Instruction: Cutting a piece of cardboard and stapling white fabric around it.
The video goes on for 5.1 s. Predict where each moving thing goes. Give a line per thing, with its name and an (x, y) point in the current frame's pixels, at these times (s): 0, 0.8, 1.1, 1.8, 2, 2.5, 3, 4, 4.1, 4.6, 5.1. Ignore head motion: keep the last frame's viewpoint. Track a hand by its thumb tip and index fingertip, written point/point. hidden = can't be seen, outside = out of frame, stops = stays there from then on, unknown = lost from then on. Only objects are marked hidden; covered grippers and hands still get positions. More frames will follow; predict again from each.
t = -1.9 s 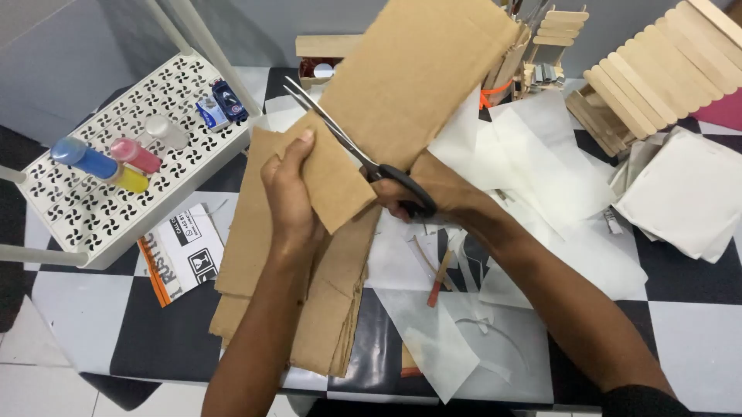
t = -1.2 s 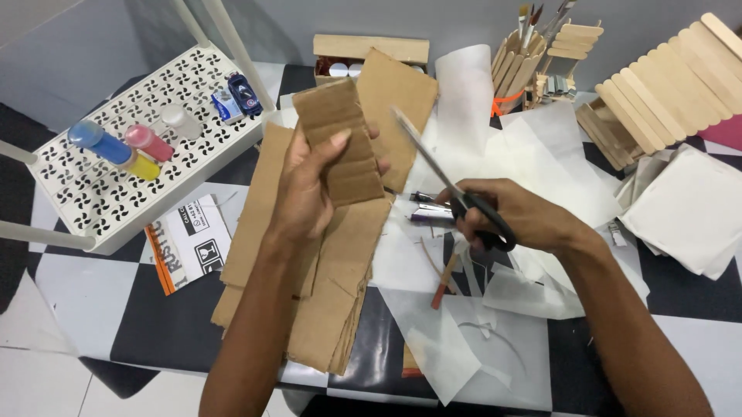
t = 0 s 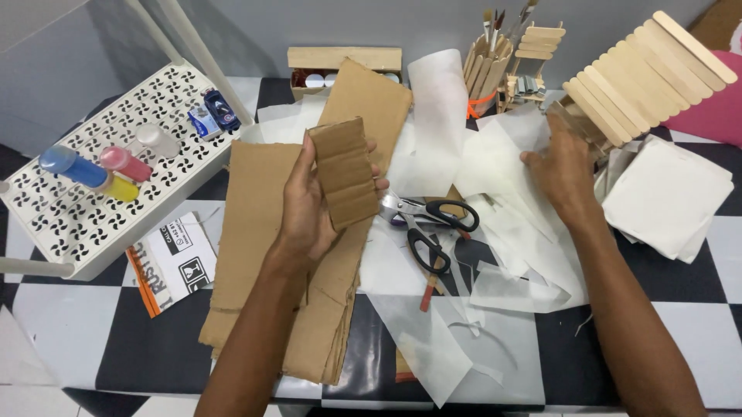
small cardboard rectangle: (344, 173) (381, 190) (379, 184) hidden hidden hidden hidden (356, 134) (357, 134) (352, 132) (346, 130)
white fabric sheet: (518, 145) (377, 165) (372, 165) (379, 197) (385, 209) (384, 238) (392, 120) (346, 111) (345, 110) (346, 113) (328, 110)
left hand: (301, 137)/(370, 143) (313, 138)/(380, 127) (367, 166)/(376, 147) (383, 170)/(377, 174) (380, 180)/(361, 201) (383, 180)/(399, 191) (319, 156)/(334, 138) (378, 161)/(380, 153) (379, 161)/(379, 150) (370, 159)/(368, 154) (367, 159)/(366, 150)
right hand: (523, 154)/(546, 113) (412, 147)/(409, 145) (403, 149)/(402, 150) (391, 157)/(381, 159) (394, 149)/(385, 152) (396, 176)/(402, 179) (468, 91)/(469, 90) (409, 154)/(410, 153) (412, 152)/(413, 151) (416, 157)/(425, 158) (395, 174)/(395, 173)

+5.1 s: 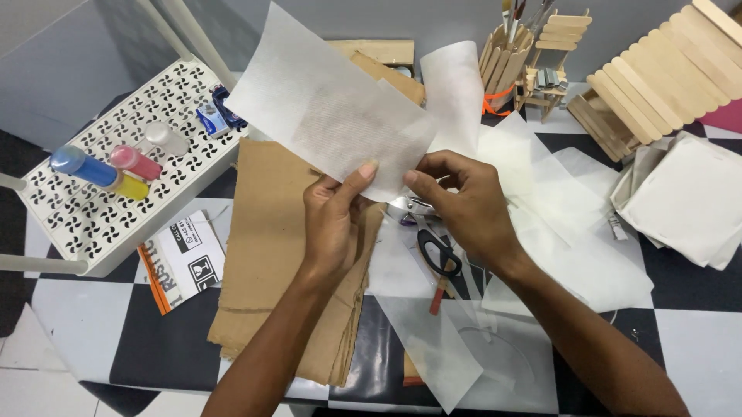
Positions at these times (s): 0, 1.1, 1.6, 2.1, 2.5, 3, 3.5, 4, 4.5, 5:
small cardboard rectangle: (354, 130) hidden hidden (410, 180) (411, 183) (409, 174) (412, 172) (411, 173) (415, 173) (418, 176)
white fabric sheet: (334, 110) (427, 191) (412, 213) (406, 186) (404, 189) (407, 176) (415, 175) (419, 176) (424, 175) (428, 176)
left hand: (375, 160)/(375, 150) (432, 189)/(426, 131) (428, 171)/(433, 153) (399, 158)/(393, 138) (377, 148)/(369, 129) (372, 150)/(366, 134) (375, 152)/(375, 133) (375, 153)/(367, 148) (375, 155)/(368, 155) (375, 163)/(371, 162)
right hand: (404, 176)/(405, 174) (459, 195)/(457, 185) (460, 174)/(456, 162) (469, 119)/(470, 97) (417, 182)/(416, 154) (425, 171)/(417, 149) (439, 182)/(431, 169) (442, 174)/(431, 158) (458, 179)/(451, 171) (462, 170)/(453, 166)

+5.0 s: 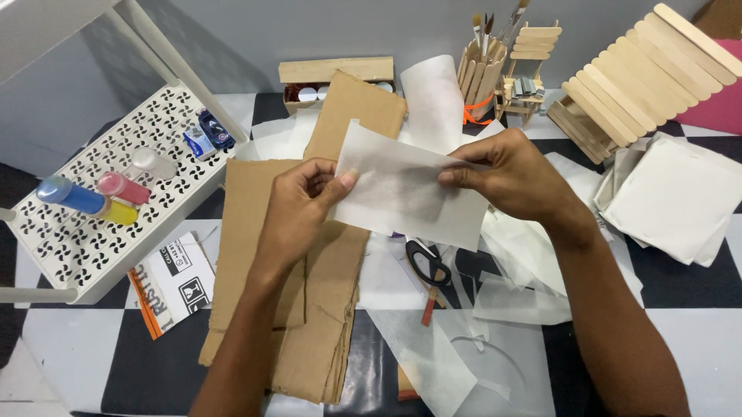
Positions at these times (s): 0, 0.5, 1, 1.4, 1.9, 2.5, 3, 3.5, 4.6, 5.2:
small cardboard rectangle: (398, 189) (393, 182) (395, 180) hidden hidden hidden (379, 129) (365, 131) (341, 138) (352, 142)
white fabric sheet: (407, 189) (403, 180) (407, 183) (392, 236) (379, 237) (395, 218) (357, 89) (346, 97) (327, 109) (338, 115)
left hand: (355, 178)/(351, 177) (342, 172)/(341, 172) (350, 170)/(340, 193) (371, 197)/(371, 201) (377, 208)/(379, 195) (398, 221)/(398, 182) (397, 191)/(362, 154) (384, 182)/(380, 178) (388, 180)/(376, 170) (392, 191)/(384, 194)
right hand: (440, 181)/(431, 177) (438, 186)/(429, 168) (458, 160)/(475, 86) (395, 182)/(385, 193) (404, 209)/(402, 197) (425, 227)/(450, 227) (408, 169)/(405, 168) (385, 187)/(380, 168) (387, 188)/(377, 176) (408, 169)/(403, 171)

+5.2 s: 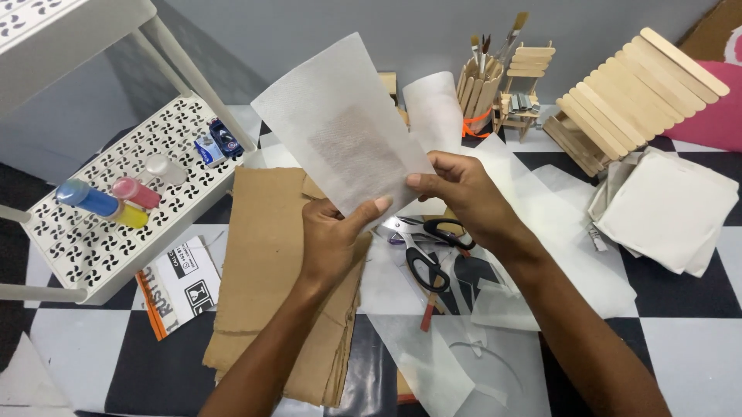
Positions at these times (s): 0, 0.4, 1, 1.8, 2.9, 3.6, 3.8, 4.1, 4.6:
small cardboard rectangle: (357, 153) (362, 159) (410, 183) (421, 199) (424, 199) (425, 199) (426, 198) (427, 199) (410, 187)
white fabric sheet: (344, 127) (352, 133) (409, 160) (425, 169) (426, 170) (426, 171) (428, 171) (428, 174) (406, 156)
left hand: (394, 199)/(386, 202) (401, 199)/(392, 210) (414, 229)/(409, 232) (418, 242)/(417, 241) (423, 242)/(421, 238) (423, 243)/(424, 237) (423, 241)/(421, 239) (427, 243)/(427, 238) (417, 227)/(411, 224)
right hand: (408, 179)/(404, 181) (399, 197)/(400, 180) (415, 168)/(417, 156) (424, 164)/(427, 157) (426, 168)/(429, 161) (429, 169)/(431, 163) (432, 168)/(433, 162) (432, 164)/(434, 157) (458, 144)/(451, 134)

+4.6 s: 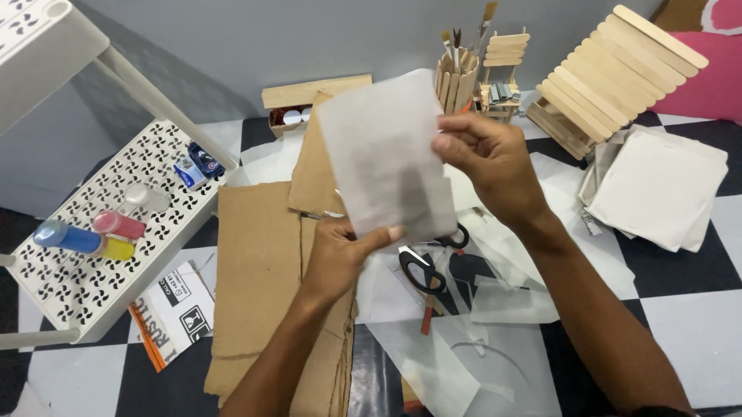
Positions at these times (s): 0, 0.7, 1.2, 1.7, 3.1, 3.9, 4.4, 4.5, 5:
small cardboard rectangle: (394, 191) (332, 156) (318, 153) (325, 156) (361, 170) (364, 174) (341, 162) (340, 159) (415, 206)
white fabric sheet: (386, 160) (316, 132) (304, 135) (309, 137) (347, 147) (349, 153) (325, 136) (326, 135) (420, 196)
purple metal stapler: hidden (414, 236) (445, 225) (436, 211) (417, 234) (420, 237) (429, 220) (447, 197) (462, 193)
left hand: (405, 232)/(399, 229) (368, 203)/(362, 201) (362, 195)/(357, 191) (356, 199)/(357, 203) (382, 211)/(380, 234) (386, 210)/(386, 232) (371, 191)/(370, 204) (368, 190)/(364, 201) (399, 241)/(407, 232)
right hand: (438, 144)/(431, 133) (418, 253)/(410, 225) (439, 237)/(451, 220) (439, 225)/(419, 179) (403, 209)/(401, 225) (407, 217)/(408, 230) (423, 196)/(406, 194) (450, 175)/(428, 163) (438, 186)/(438, 154)

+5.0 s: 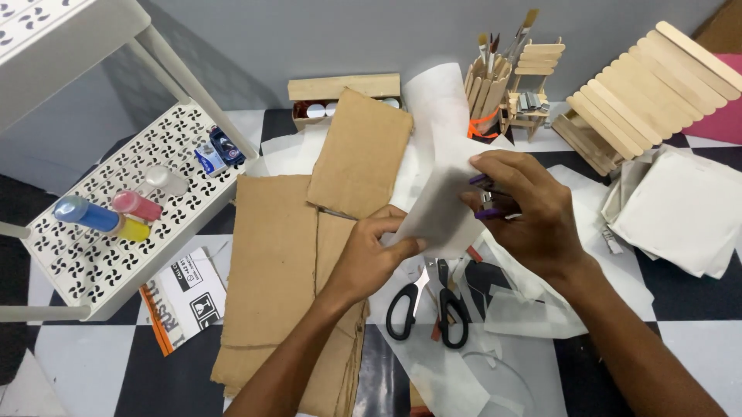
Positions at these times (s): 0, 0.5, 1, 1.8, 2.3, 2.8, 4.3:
small cardboard rectangle: (441, 208) (431, 199) (415, 199) (396, 187) (372, 172) (383, 181) (371, 170)
white fabric sheet: (446, 199) (428, 196) (414, 194) (397, 184) (373, 169) (386, 178) (374, 168)
purple metal stapler: (493, 199) (516, 180) (495, 196) (482, 222) (454, 231) (446, 242) (444, 227)
left hand: (420, 244)/(429, 235) (423, 212)/(415, 196) (397, 200)/(384, 176) (416, 225)/(404, 209) (391, 201)/(378, 194) (400, 216)/(386, 222) (386, 185)/(381, 181)
right hand: (466, 191)/(472, 158) (475, 187)/(490, 148) (455, 204)/(468, 171) (442, 221)/(457, 195) (456, 198)/(421, 199) (429, 215)/(426, 235) (424, 239)/(435, 213)

